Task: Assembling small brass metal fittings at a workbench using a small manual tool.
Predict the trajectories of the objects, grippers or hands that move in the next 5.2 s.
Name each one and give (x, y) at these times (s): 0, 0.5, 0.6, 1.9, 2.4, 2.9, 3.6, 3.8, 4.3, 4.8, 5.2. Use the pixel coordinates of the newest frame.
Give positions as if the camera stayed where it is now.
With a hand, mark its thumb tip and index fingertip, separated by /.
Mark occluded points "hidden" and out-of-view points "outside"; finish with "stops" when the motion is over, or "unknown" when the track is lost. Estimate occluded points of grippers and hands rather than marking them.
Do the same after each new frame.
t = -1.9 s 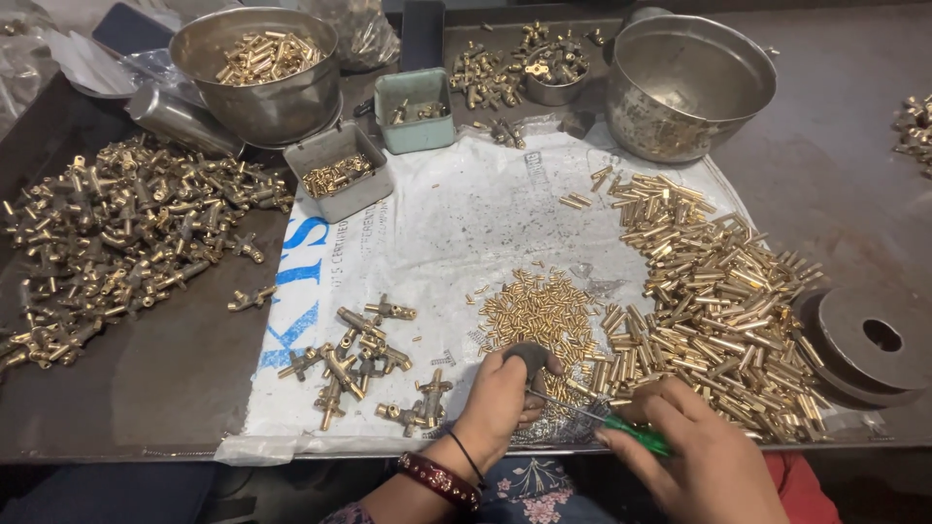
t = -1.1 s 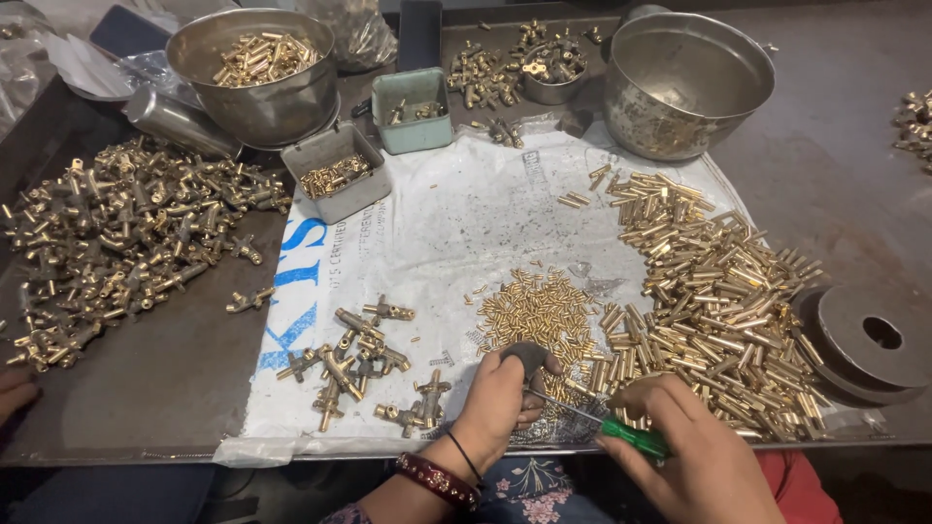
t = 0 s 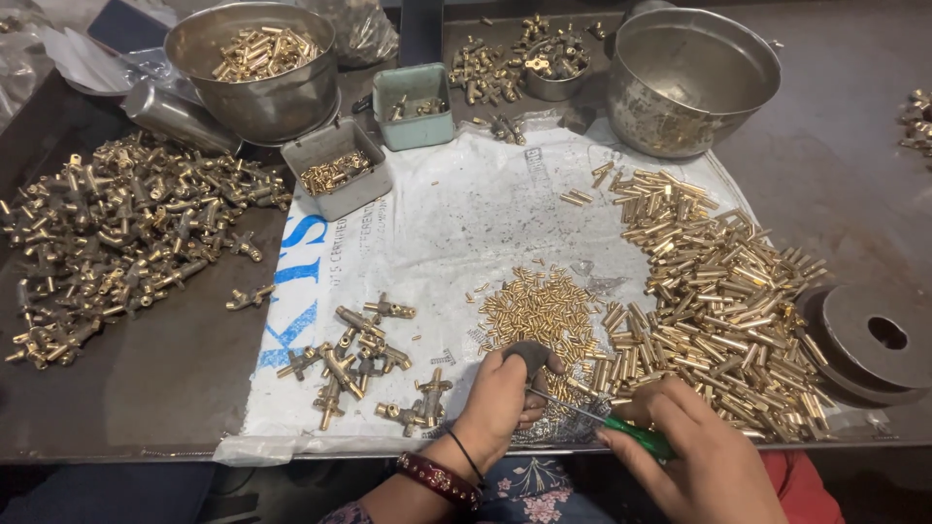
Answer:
green-handled screwdriver: (615, 424) (616, 424) (615, 424) (613, 424) (612, 430) (600, 430) (659, 394) (652, 399) (654, 394) (624, 381) (593, 423)
brass valve fitting: (533, 387) (534, 388) (534, 387) (532, 388) (536, 393) (536, 390) (565, 156) hidden hidden hidden hidden
brass valve fitting: (249, 297) (249, 297) (249, 297) (249, 297) (249, 297) (249, 297) (249, 297) (249, 297) (247, 297) (359, 341) (496, 394)
left hand: (532, 358)/(557, 370) (533, 359)/(555, 371) (533, 357)/(555, 372) (530, 359)/(555, 372) (526, 375)/(555, 373) (528, 375)/(558, 374) (469, 277)/(483, 252) (332, 284)/(334, 259) (238, 321)/(244, 274) (439, 344)/(460, 320) (505, 355)/(520, 382)
right hand: (608, 446)/(624, 416) (617, 450)/(625, 415) (615, 444)/(628, 416) (610, 441)/(627, 417) (618, 421)/(625, 448) (608, 443)/(597, 449) (662, 399)/(652, 401) (653, 406)/(644, 406) (655, 401)/(648, 402) (633, 400)/(621, 367) (587, 440)/(597, 405)

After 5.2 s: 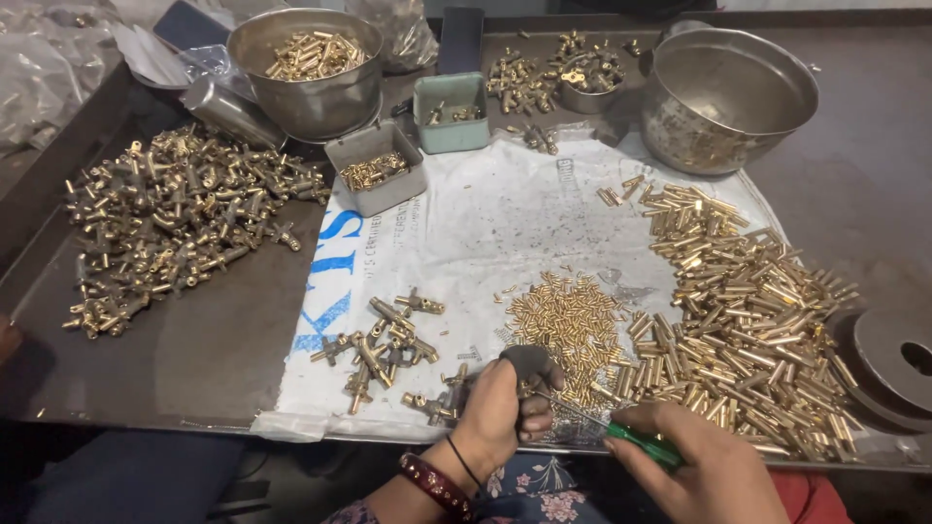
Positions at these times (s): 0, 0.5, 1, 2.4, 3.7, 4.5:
right hand: (614, 446)/(625, 414) (609, 453)/(620, 420) (618, 456)/(636, 425) (616, 455)/(636, 428) (626, 450)/(638, 438) (611, 459)/(631, 427)

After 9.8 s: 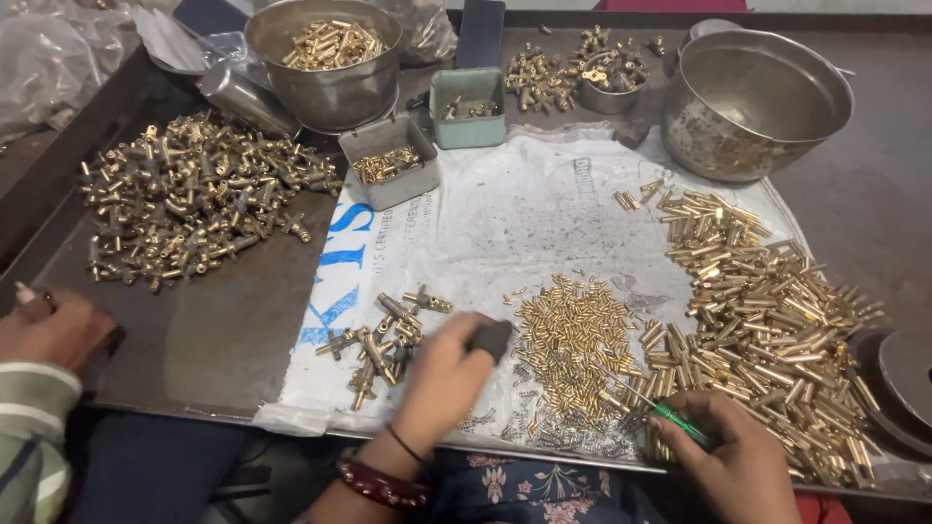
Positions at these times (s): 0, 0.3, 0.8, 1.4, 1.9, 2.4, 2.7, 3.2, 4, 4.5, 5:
green-handled screwdriver: (663, 412) (659, 408) (657, 408) (653, 402) (618, 421) (626, 369) (490, 275) (116, 305) stops
brass valve fitting: (294, 226) (294, 226) hidden hidden (526, 381) (524, 378) hidden hidden (488, 335) stops
left hand: (487, 346)/(492, 327) (384, 273)/(389, 256) (299, 233)/(294, 225) (465, 331)/(490, 312) (531, 348)/(546, 376) (523, 343)/(547, 377) (553, 370)/(557, 398) (564, 389)/(581, 398) (602, 456)/(613, 427) (584, 420)/(604, 420) (572, 402)/(598, 405)
right hand: (658, 423)/(673, 406) (660, 428)/(668, 406) (654, 423)/(666, 408) (658, 420)/(664, 394) (614, 445)/(617, 412) (628, 395)/(628, 361) (502, 300)/(495, 262) (592, 371)/(579, 350) (658, 407)/(648, 392) (642, 415)/(633, 404) (640, 417)/(632, 404)

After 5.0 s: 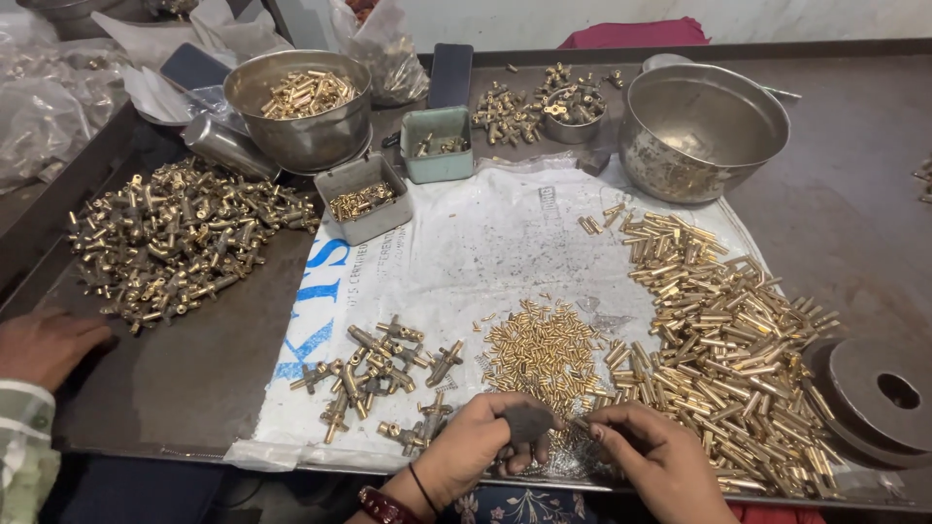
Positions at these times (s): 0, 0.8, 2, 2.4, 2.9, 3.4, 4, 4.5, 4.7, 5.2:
left hand: (530, 424)/(556, 426) (528, 427)/(556, 426) (531, 428)/(557, 427) (531, 427)/(560, 426) (535, 425)/(555, 420) (362, 331)/(373, 300) (356, 330)/(359, 316) (366, 326)/(363, 315) (364, 340)/(366, 309) (442, 407)/(430, 325)

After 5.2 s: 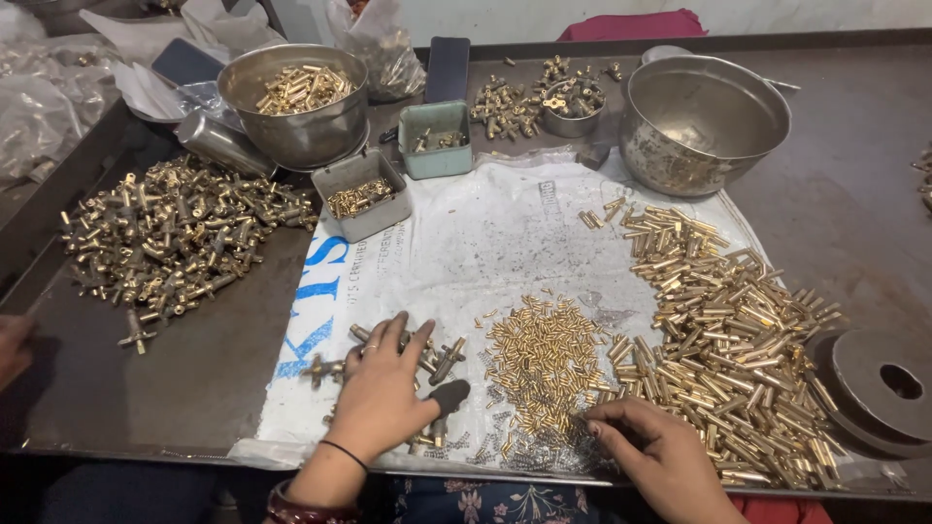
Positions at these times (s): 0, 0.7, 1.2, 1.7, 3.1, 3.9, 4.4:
brass valve fitting: (447, 360) (433, 346) (433, 345) (442, 332) stops
left hand: (442, 401)/(429, 318) (435, 370)/(426, 316) (432, 374)/(436, 337) (410, 353)/(401, 314) (404, 358)/(397, 321) (332, 422)/(326, 397) (130, 484)/(127, 479)

